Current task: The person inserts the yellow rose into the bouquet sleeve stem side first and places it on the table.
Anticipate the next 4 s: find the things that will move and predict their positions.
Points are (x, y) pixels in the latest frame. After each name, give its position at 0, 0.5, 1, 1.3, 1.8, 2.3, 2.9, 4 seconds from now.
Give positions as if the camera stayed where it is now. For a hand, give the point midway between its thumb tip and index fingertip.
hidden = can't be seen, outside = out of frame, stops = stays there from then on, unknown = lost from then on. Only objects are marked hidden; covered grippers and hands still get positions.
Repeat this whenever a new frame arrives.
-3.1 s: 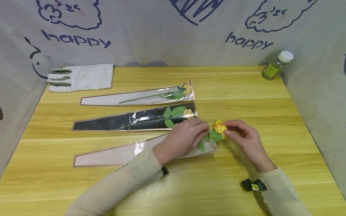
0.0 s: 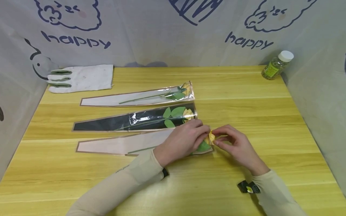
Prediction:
yellow rose with green stem: (209, 140) (204, 145) (202, 146) (202, 147) (206, 147) (206, 146) (203, 149) (197, 155)
pale pink bouquet sleeve: (144, 143) (142, 150) (143, 145) (143, 145) (150, 145) (150, 145) (145, 150) (141, 157)
left hand: (206, 133) (205, 135) (205, 133) (205, 132) (201, 140) (189, 146) (181, 152) (167, 155)
right hand: (210, 136) (209, 138) (213, 135) (214, 134) (213, 138) (212, 145) (210, 147) (206, 155)

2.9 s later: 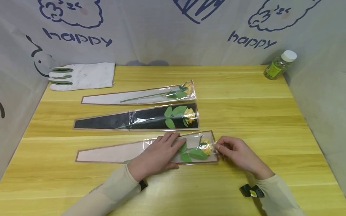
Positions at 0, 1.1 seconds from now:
yellow rose with green stem: (204, 149) (198, 154)
pale pink bouquet sleeve: (146, 149) (142, 156)
left hand: (182, 151) (168, 155)
right hand: (212, 146) (207, 154)

